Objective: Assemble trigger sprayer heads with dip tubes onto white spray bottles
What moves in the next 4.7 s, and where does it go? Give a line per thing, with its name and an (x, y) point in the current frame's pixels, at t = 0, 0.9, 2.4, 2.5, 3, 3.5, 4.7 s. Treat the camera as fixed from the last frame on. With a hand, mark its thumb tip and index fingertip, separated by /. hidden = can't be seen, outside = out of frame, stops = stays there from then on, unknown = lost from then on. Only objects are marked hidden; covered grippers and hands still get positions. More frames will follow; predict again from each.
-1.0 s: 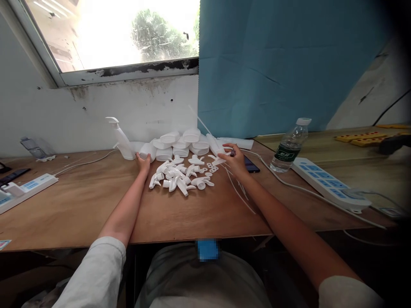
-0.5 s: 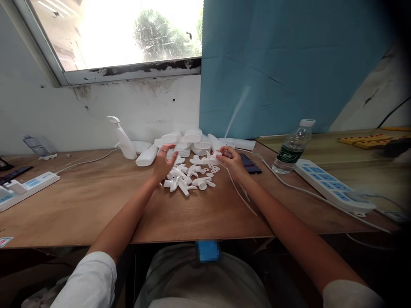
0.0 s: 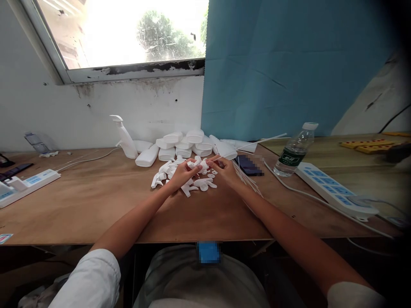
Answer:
white trigger sprayer head: (197, 163) (181, 162) (178, 169) (178, 169) (182, 170) (181, 171) hidden
thin white dip tube: (254, 143) (242, 170) hidden hidden hidden hidden hidden
small pick tool with translucent handle: (220, 163) hidden (219, 165) (219, 164) (217, 170) (216, 172) (226, 159)
left hand: (202, 166)/(199, 167) (183, 158)/(183, 159) (187, 170)/(181, 170) (187, 170)/(182, 170) (183, 164)/(183, 167) (184, 162)/(185, 166) (144, 160)/(144, 156)
right hand: (208, 162)/(208, 164) (237, 160)/(229, 159) (205, 162)/(205, 171) (206, 162)/(206, 171) (204, 165)/(199, 169) (201, 169)/(192, 165) (215, 156)/(212, 165)

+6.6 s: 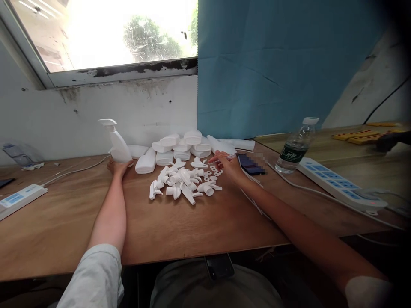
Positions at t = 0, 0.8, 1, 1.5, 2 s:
white plastic bottle: hidden (167, 162) (173, 166) (167, 169) (117, 153)
white trigger sprayer head: hidden (219, 168) (225, 176) (215, 171) (234, 156)
small pick tool with translucent handle: (228, 158) (225, 168) (224, 171) (221, 178) (238, 159)
right hand: (219, 149)/(211, 161) (213, 157)/(210, 164) (209, 166)/(209, 166) (208, 172)/(211, 172) (224, 153)/(231, 152)

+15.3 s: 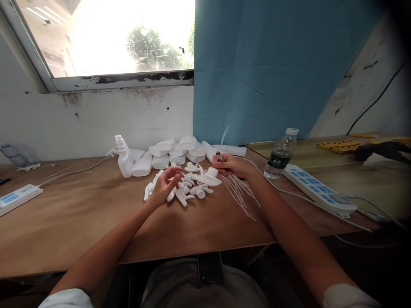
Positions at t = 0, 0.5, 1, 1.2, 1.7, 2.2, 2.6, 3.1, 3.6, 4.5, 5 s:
white trigger sprayer head: (209, 177) (179, 173) (159, 166) (162, 173) (164, 175) (164, 177) (167, 177) (170, 181) (171, 181) (170, 181) (170, 186)
thin white dip tube: (223, 140) (239, 156) (224, 196) (218, 212) stops
small pick tool with translucent handle: (221, 158) (206, 172) hidden hidden hidden hidden (236, 188) (206, 180) (205, 186) (208, 190) (199, 200)
left hand: (181, 175)/(183, 171) (185, 172)/(184, 172) (159, 162)/(161, 161) (162, 169)/(164, 168) (162, 171)/(166, 169) (162, 172)/(166, 171) (166, 171)/(168, 172) (171, 174)/(171, 177) (172, 175)/(171, 178) (176, 183)/(172, 181) (173, 180)/(175, 184)
right hand: (212, 166)/(218, 168) (192, 175)/(198, 179) unknown

